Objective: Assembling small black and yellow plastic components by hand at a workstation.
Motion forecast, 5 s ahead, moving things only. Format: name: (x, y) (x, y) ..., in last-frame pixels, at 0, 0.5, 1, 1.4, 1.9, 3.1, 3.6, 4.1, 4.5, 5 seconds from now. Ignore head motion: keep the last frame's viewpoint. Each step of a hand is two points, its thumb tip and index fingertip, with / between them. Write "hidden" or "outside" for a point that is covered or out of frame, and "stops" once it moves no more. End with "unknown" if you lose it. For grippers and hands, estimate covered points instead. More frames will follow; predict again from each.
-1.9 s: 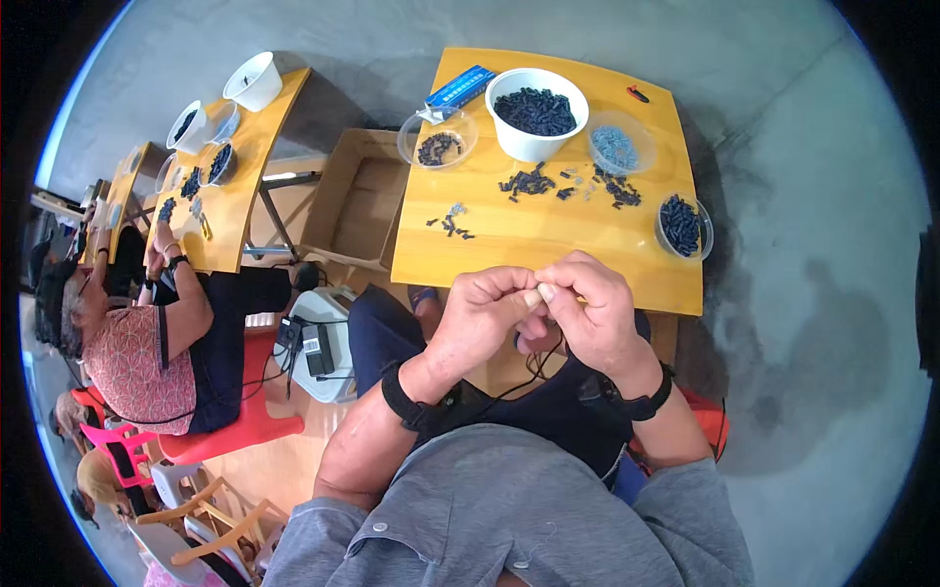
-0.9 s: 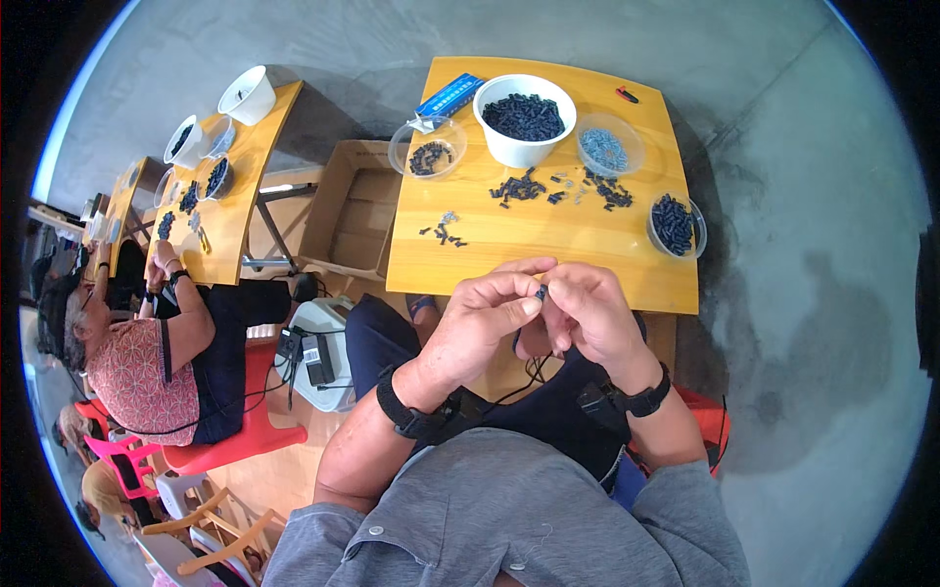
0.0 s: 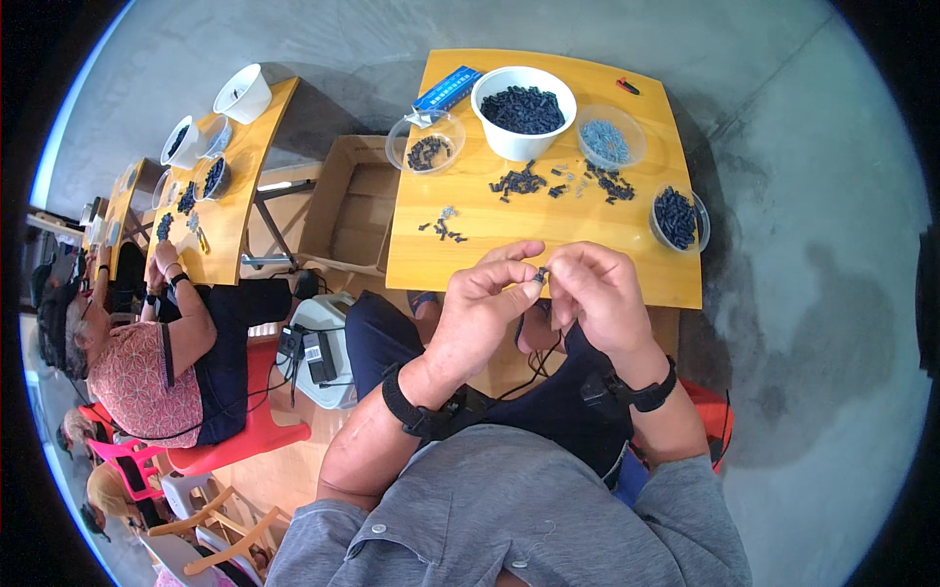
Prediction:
small black plastic component: (540, 274) (549, 282) (545, 306) hidden hidden hidden hidden hidden hidden hidden
small black plastic housing: (557, 191) (557, 191) (557, 191) (557, 191) (557, 191) (547, 195) (547, 195) (532, 220) (527, 267) (512, 277)
left hand: (535, 288)/(544, 285) (544, 292)/(552, 290) (542, 312)/(557, 305) (538, 310)/(553, 296) (514, 280)/(512, 268) (501, 265)/(505, 261) (500, 264)/(504, 261) (504, 246)/(507, 240) (522, 275)/(524, 281) (510, 284)/(513, 286)
right hand: (567, 252)/(552, 276) (572, 249)/(559, 325) (548, 281)/(548, 327) (539, 283)/(543, 321) (675, 211)/(686, 220) (553, 202)/(555, 198) (551, 206)/(551, 202) (545, 226)/(538, 223) (533, 273)/(527, 271) (584, 206)/(586, 202)

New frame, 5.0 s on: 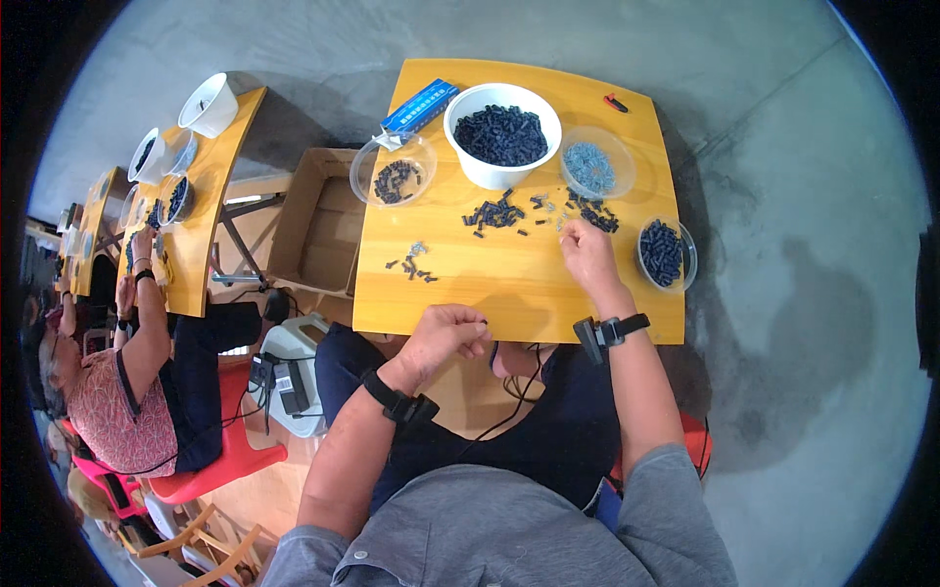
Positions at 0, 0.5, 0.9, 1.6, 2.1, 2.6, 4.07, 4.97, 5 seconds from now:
small black plastic housing: (485, 323) (483, 316) (489, 312) (495, 345) (493, 357) (493, 347) (490, 382) (475, 359) (474, 359)
left hand: (483, 326)/(486, 327) (481, 320)/(485, 320) (486, 318)/(492, 312) (497, 342)/(504, 329) (498, 345)/(505, 336) (498, 337)/(508, 332) (497, 363)/(506, 360) (479, 360)/(486, 360) (478, 360)/(484, 361)
right hand: (564, 237)/(566, 232) (560, 229)/(564, 227) (557, 248)/(556, 248) (518, 324)/(514, 322) (514, 333)/(509, 334) (514, 329)/(511, 332) (514, 363)/(513, 365) (529, 243)/(532, 240) (527, 240)/(532, 237)

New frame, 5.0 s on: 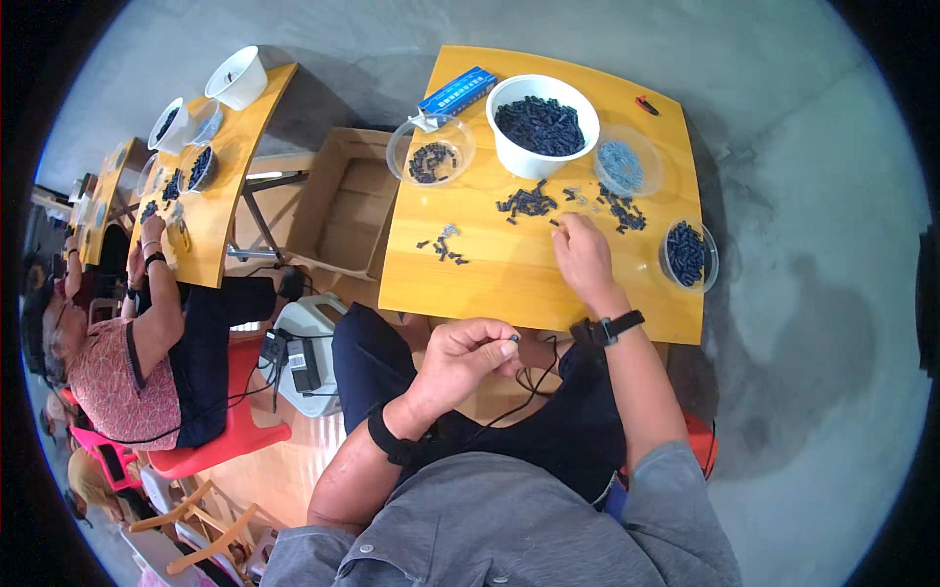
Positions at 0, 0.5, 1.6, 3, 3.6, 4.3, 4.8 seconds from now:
small black plastic housing: (514, 339) (515, 325) (515, 313) (526, 327) (531, 330) (538, 338) (548, 333)
small black plastic pin: (554, 223) hidden (553, 243) (535, 322) (537, 326) hidden hidden
left hand: (511, 344)/(517, 345) (511, 331)/(516, 331) (511, 324)/(519, 312) (523, 337)/(532, 330) (525, 336)/(537, 338) (531, 342)/(541, 338) (541, 343)/(551, 333)
right hand: (559, 231)/(563, 229) (559, 231)/(561, 228) (553, 245)/(549, 245) (545, 323)/(539, 316) (547, 327)/(542, 318) (544, 340)/(541, 331) (557, 343)/(548, 326)

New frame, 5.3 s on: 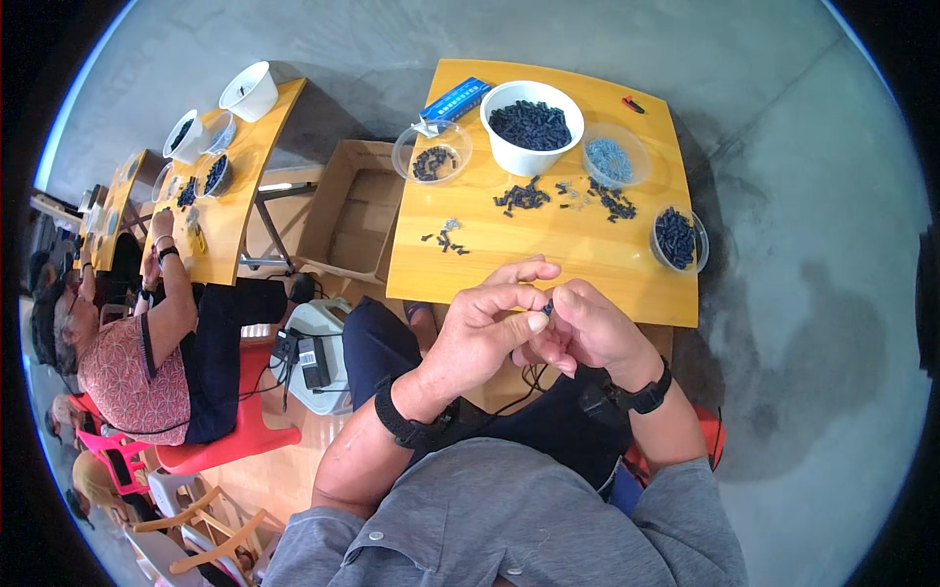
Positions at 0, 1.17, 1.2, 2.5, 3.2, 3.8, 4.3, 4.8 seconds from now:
small black plastic housing: hidden hidden hidden hidden hidden hidden (516, 206) (520, 242)
left hand: (545, 321)/(554, 305) (529, 328)/(546, 320) (527, 325)/(545, 314) (509, 323)/(527, 313) (500, 275)/(501, 274) (501, 275)/(503, 278) (502, 276)/(503, 277) (498, 256)/(501, 248)
right hand: (566, 285)/(539, 338) (541, 296)/(536, 343) (542, 294)/(536, 341) (515, 301)/(522, 343) (621, 221)/(626, 222) (515, 206)/(514, 196) (515, 208)/(520, 200) (520, 251)/(522, 240)

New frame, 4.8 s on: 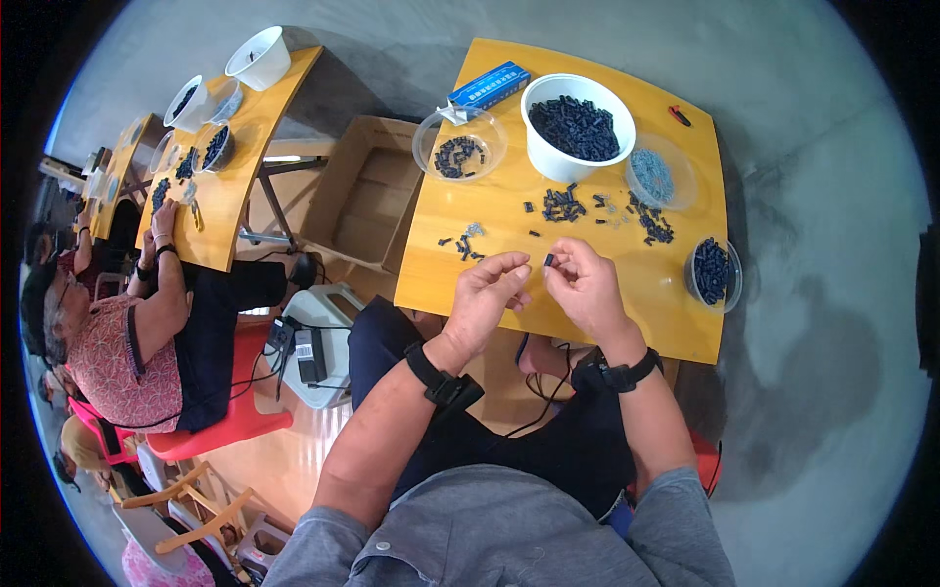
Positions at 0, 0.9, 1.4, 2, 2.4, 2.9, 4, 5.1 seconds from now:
small black plastic housing: (549, 260) (547, 296) (537, 305) (522, 296) (522, 295) (541, 305) (555, 366) (538, 425)
left hand: (523, 273)/(527, 263) (540, 301)/(543, 296) (534, 313)/(536, 311) (521, 301)/(523, 302) (520, 300)/(522, 301) (538, 314)/(541, 308) (551, 374)/(560, 368) (533, 416)/(542, 419)
right hand: (548, 270)/(551, 258) (555, 305)/(549, 296) (553, 306)/(547, 301) (609, 224)/(611, 222) (610, 232)/(614, 232) (589, 280)/(581, 276) (571, 369)/(565, 366) (551, 432)/(550, 434)

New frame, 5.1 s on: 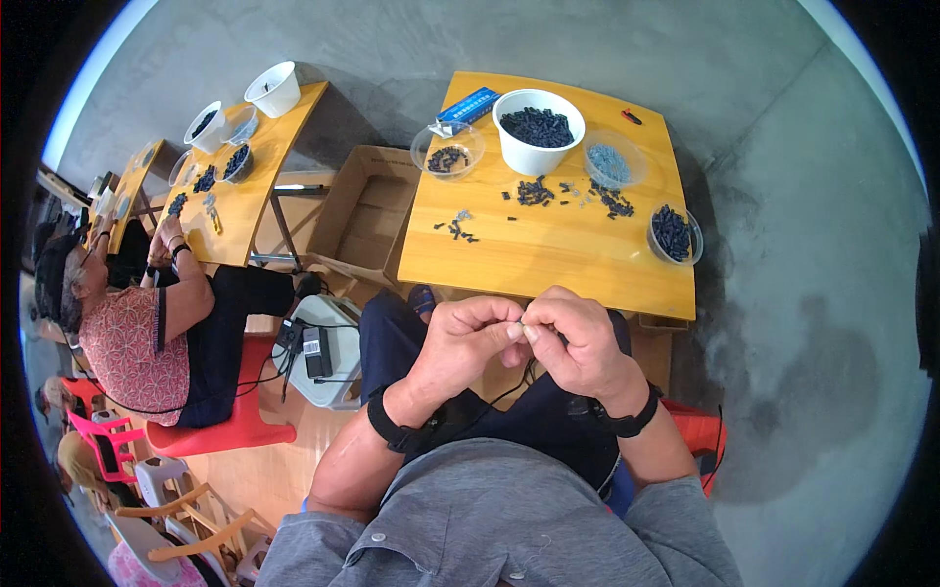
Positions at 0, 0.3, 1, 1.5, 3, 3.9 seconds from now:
small black plastic housing: (523, 326) (526, 313) (498, 273) (522, 268) (526, 261) hidden
small black plastic pin: (511, 219) (511, 219) (519, 217) (537, 252) (531, 252) hidden
left hand: (519, 324)/(528, 328) (523, 320)/(529, 320) (496, 281)/(499, 275) (519, 273)/(526, 269) (525, 270)/(530, 264) (530, 271)/(537, 269)
right hand: (534, 326)/(533, 325) (535, 259)/(531, 259) (522, 221)/(520, 218) (544, 251)/(539, 246) (535, 255)/(536, 249) (534, 262)/(531, 260)

